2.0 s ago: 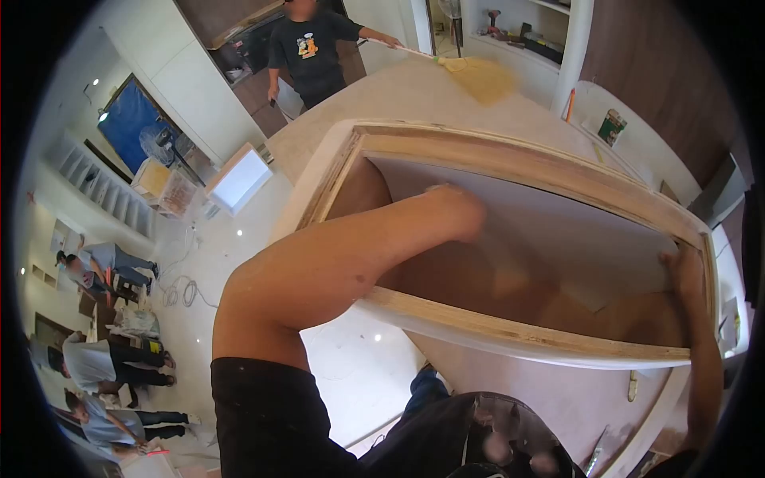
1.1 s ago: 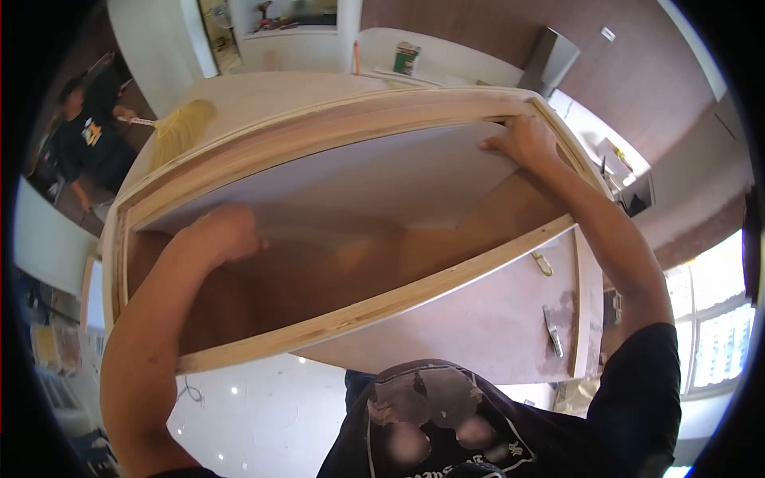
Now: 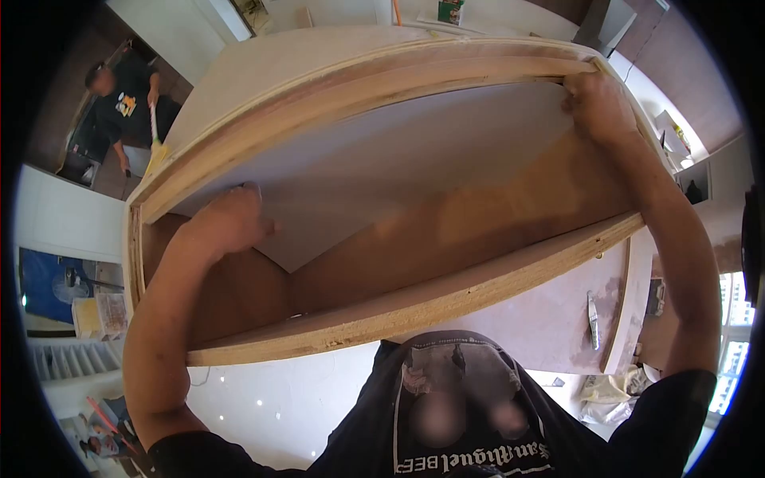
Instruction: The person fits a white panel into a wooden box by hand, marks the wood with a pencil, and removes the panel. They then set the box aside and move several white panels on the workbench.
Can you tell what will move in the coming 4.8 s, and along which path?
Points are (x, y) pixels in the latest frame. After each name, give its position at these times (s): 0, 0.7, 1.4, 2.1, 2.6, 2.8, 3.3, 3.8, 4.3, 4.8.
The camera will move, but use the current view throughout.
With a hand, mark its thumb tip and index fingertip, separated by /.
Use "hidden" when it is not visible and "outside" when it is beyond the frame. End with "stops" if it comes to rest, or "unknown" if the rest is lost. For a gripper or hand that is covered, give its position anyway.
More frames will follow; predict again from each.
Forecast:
thin white flexible panel: (377, 161) (332, 177) (354, 153) (333, 167) (348, 174) (327, 171) (344, 166) (346, 164) (385, 151) (405, 158)
left hand: (273, 228)/(247, 202) (264, 246)/(247, 226) (300, 265)/(294, 262) (261, 243)/(256, 246) (253, 236)/(248, 237) (254, 235)/(250, 236) (297, 241)/(287, 236) (267, 245)/(262, 234) (287, 249)/(278, 242) (260, 226)/(243, 218)
right hand: (568, 101)/(576, 99) (568, 97)/(574, 87) (545, 79)/(556, 66) (489, 122)/(509, 118) (487, 118)/(509, 116) (487, 120)/(509, 118) (505, 112)/(528, 113) (503, 114)/(528, 117) (553, 103)/(570, 108) (549, 103)/(560, 105)

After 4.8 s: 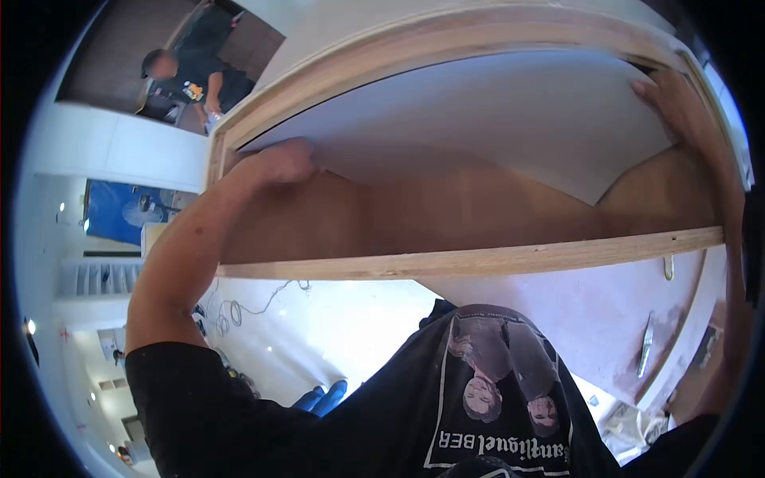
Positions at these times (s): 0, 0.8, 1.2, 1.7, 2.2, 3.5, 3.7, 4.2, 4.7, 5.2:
thin white flexible panel: (466, 117) (471, 138) (470, 123) (454, 119) (458, 100) (442, 112) (430, 111) (422, 116) (406, 119) (394, 126)
left hand: (318, 169)/(304, 160) (374, 158)/(351, 154) (360, 150)/(343, 143) (299, 165)/(293, 149) (293, 163)/(270, 156) (292, 163)/(267, 162) (294, 161)/(268, 162) (294, 159)/(268, 157) (292, 158)/(267, 154) (294, 158)/(280, 154)
right hand: (638, 82)/(651, 87) (643, 96)/(648, 92) (648, 80)/(650, 66) (621, 67)/(653, 76) (634, 85)/(665, 77) (619, 93)/(633, 93) (618, 90)/(631, 85) (612, 75)/(632, 70) (609, 70)/(616, 47) (624, 72)/(626, 46)

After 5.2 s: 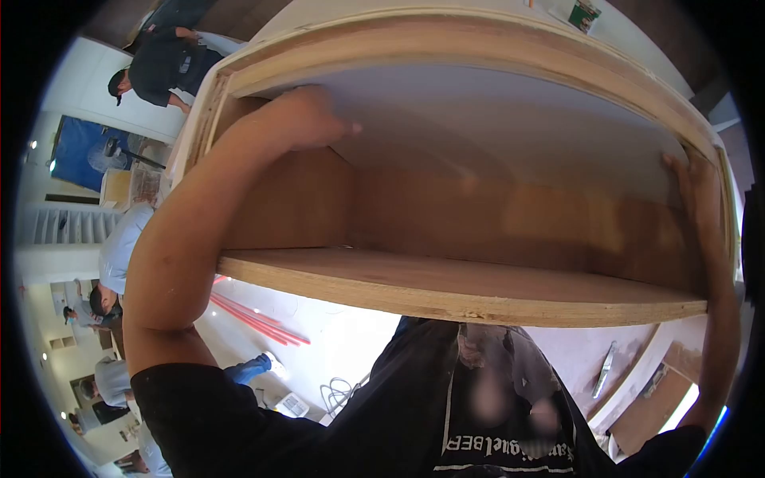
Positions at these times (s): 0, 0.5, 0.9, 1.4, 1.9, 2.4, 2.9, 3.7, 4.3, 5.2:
thin white flexible panel: (490, 129) (476, 127) (469, 126) (480, 139) (478, 137) (486, 126) (546, 134) (580, 150) (584, 147) (577, 142)
left hand: (356, 123)/(328, 112) (376, 135)/(347, 130) (379, 138)/(346, 129) (376, 142)/(349, 128) (383, 146)/(350, 133) (378, 137)/(343, 118) (376, 135)/(339, 101) (376, 129)/(342, 110) (376, 132)/(339, 108) (372, 132)/(336, 113)
right hand: (673, 157)/(679, 137) (672, 157)/(679, 136) (673, 157)/(682, 135) (671, 159)/(681, 130) (670, 160)/(681, 136) (671, 151)/(680, 130) (666, 152)/(679, 149) (713, 186)/(713, 184) (721, 184)/(720, 168) (712, 177)/(711, 172)

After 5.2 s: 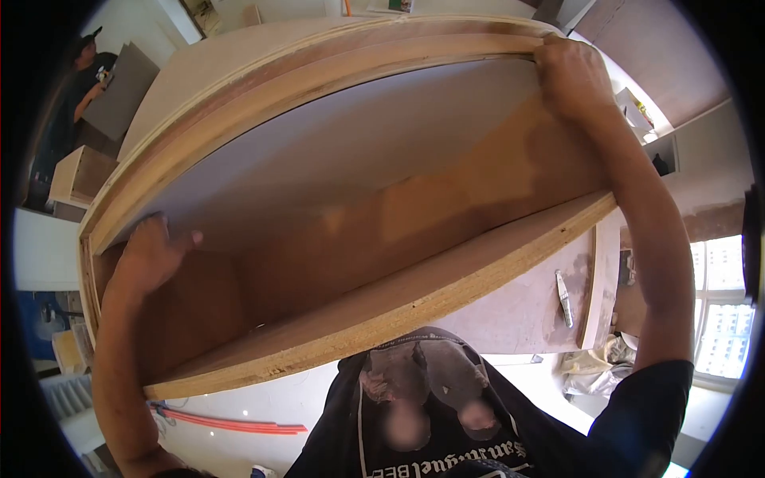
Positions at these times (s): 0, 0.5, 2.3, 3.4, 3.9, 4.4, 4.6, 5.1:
thin white flexible panel: (347, 143) (331, 151) hidden (296, 166) (325, 152) (325, 153) (321, 154) (328, 151)
right hand: (551, 68)/(547, 64) (536, 73)/(544, 62) unknown

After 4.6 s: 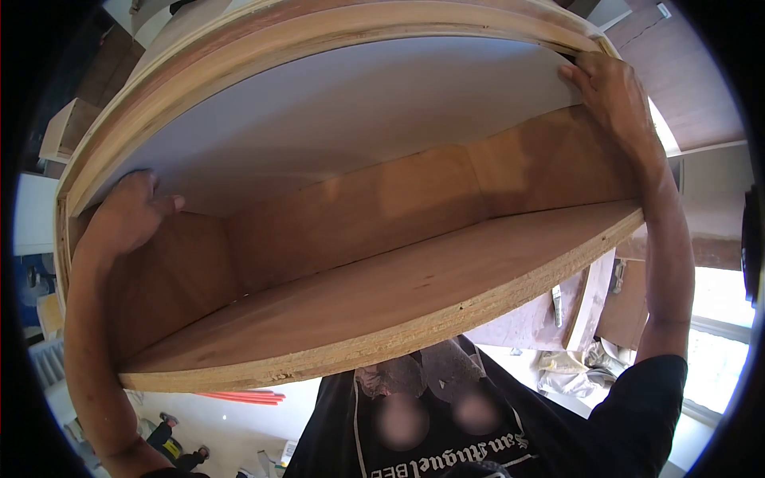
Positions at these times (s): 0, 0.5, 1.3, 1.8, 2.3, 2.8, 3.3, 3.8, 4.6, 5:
thin white flexible panel: (347, 111) (354, 109) (369, 110) (312, 123) (303, 125) (276, 140) (295, 131) (302, 137) (295, 136) (292, 136)
left hand: (171, 202)/(149, 201) (171, 201)/(150, 199) (168, 206)/(149, 197) (167, 203)/(152, 197) (162, 206)/(148, 199) (182, 224)/(167, 208) (180, 225)/(168, 214) unknown
right hand: (566, 65)/(587, 79) (539, 82)/(554, 82) (555, 101)/(558, 88) (556, 103)/(558, 71) (556, 101)/(555, 75) (555, 97)/(540, 50) (562, 104)/(563, 81) (559, 115)/(561, 92) (556, 108)/(563, 79) (555, 107)/(563, 82)

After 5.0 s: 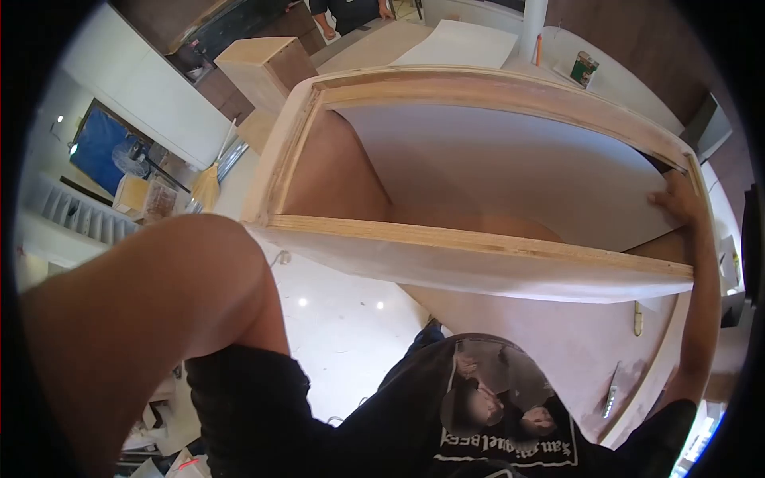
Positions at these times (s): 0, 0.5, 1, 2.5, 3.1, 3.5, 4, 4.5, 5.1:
thin white flexible panel: (496, 165) (493, 166) (497, 165) (499, 171) (487, 164) (486, 163) (513, 183) (507, 171) (539, 223)
right hand: (655, 197)/(662, 183) (657, 200)/(663, 166) (648, 196)/(655, 167) (652, 189)/(658, 169) (646, 187)/(651, 168) (654, 216)/(655, 182) (660, 221)/(668, 199) (672, 201)/(676, 185) (662, 223)/(674, 208)

